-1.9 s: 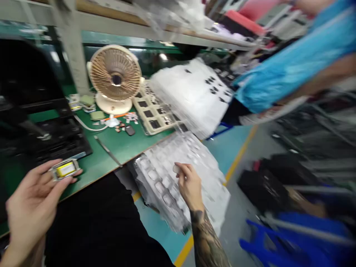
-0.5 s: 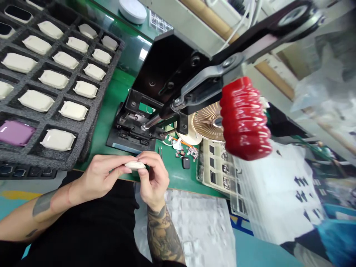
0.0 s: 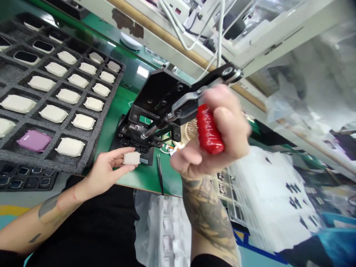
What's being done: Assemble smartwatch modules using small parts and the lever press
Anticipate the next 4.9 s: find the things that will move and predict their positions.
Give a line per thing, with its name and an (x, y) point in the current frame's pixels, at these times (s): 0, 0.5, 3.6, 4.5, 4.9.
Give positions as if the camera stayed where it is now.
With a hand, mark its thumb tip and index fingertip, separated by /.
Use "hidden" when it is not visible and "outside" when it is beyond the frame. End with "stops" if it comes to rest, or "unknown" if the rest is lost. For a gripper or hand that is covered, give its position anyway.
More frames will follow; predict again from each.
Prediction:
black tweezers: (160, 174) (160, 174) (177, 182) (166, 173) (164, 169)
smartwatch module with yellow battery: (131, 159) (132, 173) hidden hidden hidden
cream watch back cover: (131, 158) (132, 172) hidden hidden hidden
left hand: (136, 165)/(136, 151) (131, 176)/(136, 165) (136, 169)/(137, 156) (138, 165)/(140, 156) (137, 169)/(141, 156)
right hand: (154, 141)/(158, 128) (165, 167)/(159, 151) (175, 184)/(174, 171) (155, 169)/(154, 165) (155, 168)/(153, 164)

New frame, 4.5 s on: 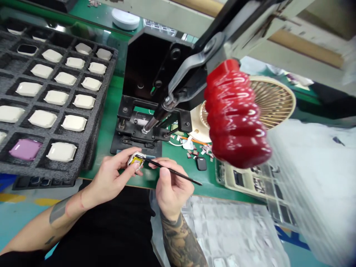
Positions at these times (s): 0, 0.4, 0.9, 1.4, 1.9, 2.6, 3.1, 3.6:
black tweezers: (174, 172) (171, 168) (172, 167) (173, 180) outside (174, 172) stops
smartwatch module with yellow battery: (136, 160) (138, 163) (133, 156) (130, 153) (131, 159) (132, 163) (133, 163) (135, 169)
left hand: (140, 165)/(143, 154) (139, 169)/(143, 154) (133, 160)/(137, 145) (124, 147)/(132, 141) (134, 161)/(133, 146) (137, 168)/(136, 153) (135, 169)/(134, 152) (139, 174)/(137, 166)
right hand: (160, 168)/(158, 163) (160, 167)/(157, 162) (165, 166)/(161, 160) (164, 179)/(158, 175) outside (202, 175)/(191, 165) (258, 185)/(252, 173) (253, 182)/(246, 175)

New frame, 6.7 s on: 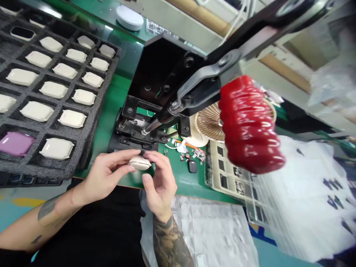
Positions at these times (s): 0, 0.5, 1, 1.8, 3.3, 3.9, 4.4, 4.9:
red-handled press lever: (249, 125) (249, 125) (295, 84) outside hidden (185, 107) stops
black tweezers: (167, 172) (167, 172) (167, 172) (167, 172) (167, 172) (167, 161) (180, 185) (169, 180)
smartwatch module with yellow battery: hidden hidden (137, 135) (157, 157) hidden hidden hidden hidden
cream watch back cover: hidden hidden (137, 134) (156, 157) hidden hidden hidden hidden
smartwatch module with yellow battery: (140, 164) (138, 164) (133, 164) (130, 160) hidden hidden hidden hidden
cream watch back cover: (140, 161) (138, 163) (133, 163) (130, 159) hidden hidden hidden hidden
left hand: (136, 166)/(141, 153) (134, 166)/(139, 152) (136, 173)/(133, 160) (125, 167)/(131, 150) outside unknown
right hand: (144, 171)/(148, 157) (179, 169)/(187, 144) unknown

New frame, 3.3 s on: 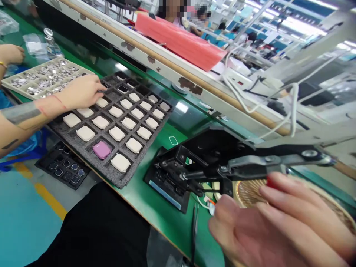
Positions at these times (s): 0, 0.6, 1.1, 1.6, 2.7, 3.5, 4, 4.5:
black tweezers: (195, 231) (197, 219) (218, 255) (203, 241) (207, 235) outside (205, 235) (205, 235)
smartwatch module with yellow battery: hidden hidden (173, 205) (167, 204) (171, 201) (164, 207) (162, 206) (165, 210)

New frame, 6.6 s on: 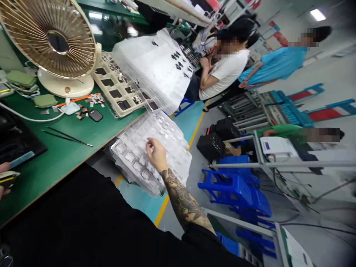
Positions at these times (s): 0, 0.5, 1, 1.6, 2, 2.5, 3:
cream watch back cover: hidden (167, 155) (155, 141) outside outside outside outside
right hand: (147, 147)/(145, 143) (161, 157)/(165, 153) (158, 142)/(153, 138) outside (3, 170)/outside outside unknown

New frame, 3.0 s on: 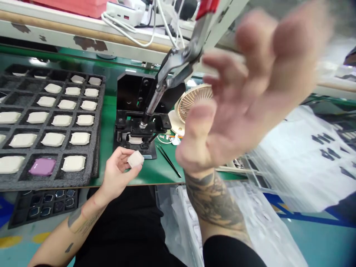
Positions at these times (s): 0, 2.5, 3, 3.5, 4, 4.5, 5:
black tweezers: (169, 160) (169, 160) (169, 160) (198, 166) (170, 169) (174, 163) (175, 170)
smartwatch module with yellow battery: hidden hidden hidden (131, 181) (142, 162) (139, 159) (137, 156)
left hand: (142, 167)/(134, 158) (21, 89)/(21, 82) (47, 69)/(37, 71) (127, 181)/(128, 169) (146, 166)/(147, 153) (144, 162)/(144, 152) (136, 152)/(137, 148)

